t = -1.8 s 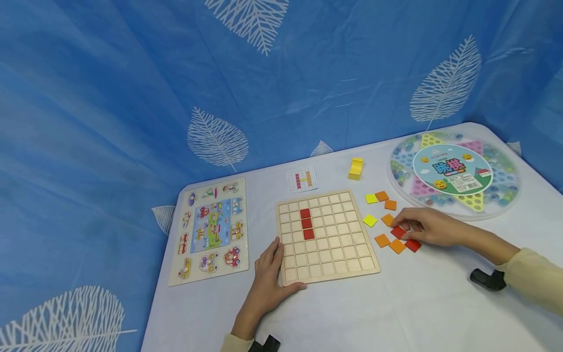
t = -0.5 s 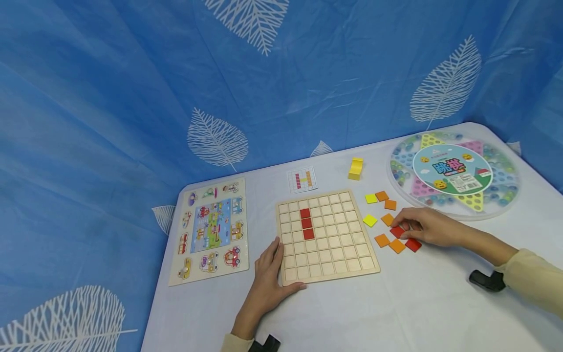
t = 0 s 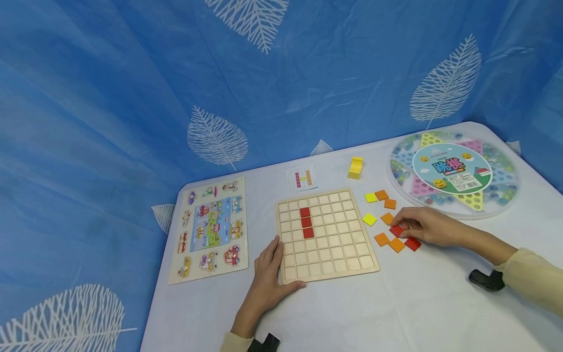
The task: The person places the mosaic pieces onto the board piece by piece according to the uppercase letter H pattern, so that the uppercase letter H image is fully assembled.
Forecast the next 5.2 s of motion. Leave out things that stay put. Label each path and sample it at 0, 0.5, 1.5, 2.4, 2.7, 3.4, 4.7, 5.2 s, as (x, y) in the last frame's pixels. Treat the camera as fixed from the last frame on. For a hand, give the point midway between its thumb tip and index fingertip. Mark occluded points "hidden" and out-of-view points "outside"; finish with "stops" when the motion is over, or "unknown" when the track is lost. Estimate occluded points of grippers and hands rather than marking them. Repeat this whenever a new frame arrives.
red square mosaic tile: (396, 231) (395, 230) (325, 236) (309, 242) stops
right hand: (399, 233) (397, 234) (327, 239) (311, 245) (312, 246) (311, 247) (349, 236) (399, 242)

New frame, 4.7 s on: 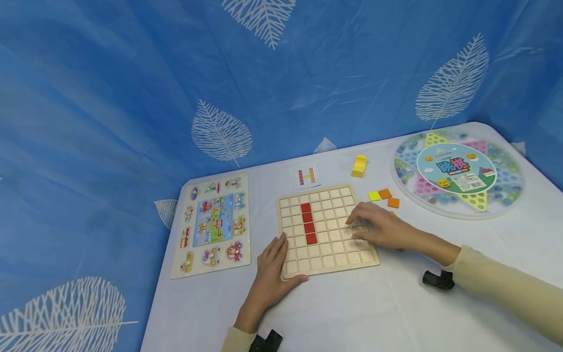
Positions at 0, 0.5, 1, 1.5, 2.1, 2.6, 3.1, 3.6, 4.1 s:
red square mosaic tile: (416, 241) (416, 241) (416, 241) (415, 241) (415, 240) (414, 240) (407, 241) (400, 242) (358, 242)
right hand: (353, 234) (403, 241) (413, 246) stops

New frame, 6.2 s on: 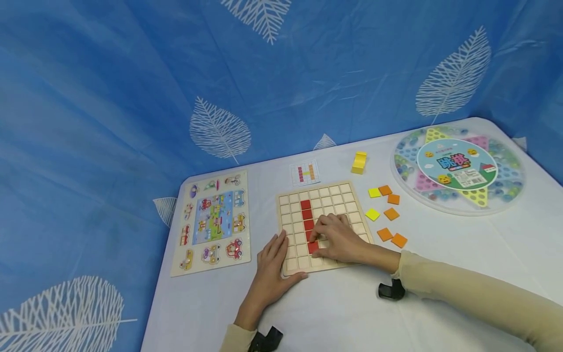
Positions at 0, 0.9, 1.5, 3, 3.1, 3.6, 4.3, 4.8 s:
yellow square mosaic tile: (373, 214) (373, 214) (373, 214) (372, 215) (373, 215) (372, 213) (336, 216) (318, 223)
right hand: (314, 252) (365, 222) (374, 215) (375, 217) (375, 217) (374, 217) (338, 220) (320, 226)

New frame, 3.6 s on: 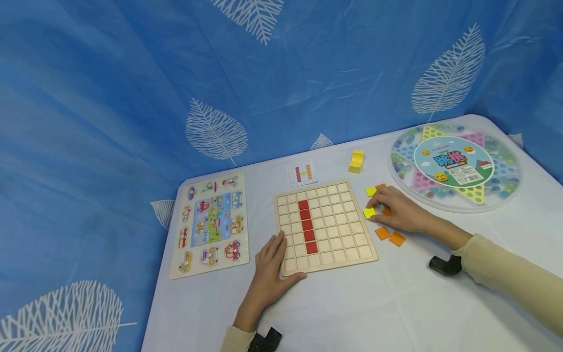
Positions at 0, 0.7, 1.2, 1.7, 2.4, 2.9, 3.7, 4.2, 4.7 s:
yellow square mosaic tile: (369, 212) (333, 216) (316, 223) stops
right hand: (371, 216) (335, 220) (318, 226) (318, 224) (319, 224) (320, 226) (320, 225) (327, 220) (359, 199)

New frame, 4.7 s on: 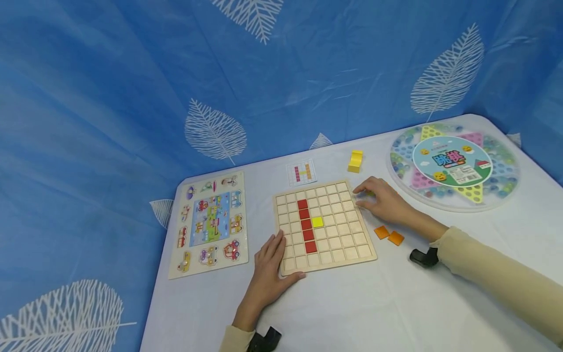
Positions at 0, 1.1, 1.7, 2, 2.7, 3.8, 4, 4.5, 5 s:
yellow square mosaic tile: hidden (369, 195) (367, 198) (366, 199) (364, 198) (363, 200) (362, 199) (344, 209) (328, 220)
right hand: (358, 199) (370, 197) (368, 199) (368, 200) (365, 200) (364, 201) (363, 201) (344, 212) (329, 223)

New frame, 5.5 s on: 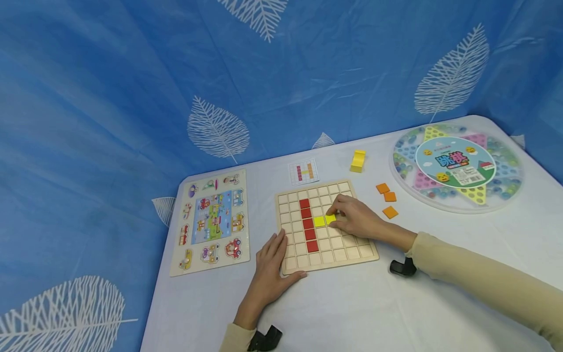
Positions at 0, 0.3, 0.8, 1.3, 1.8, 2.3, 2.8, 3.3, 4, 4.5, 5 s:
right hand: (331, 222) (330, 223) (330, 223) (330, 223) (330, 222) (344, 221) (373, 220) (384, 236) stops

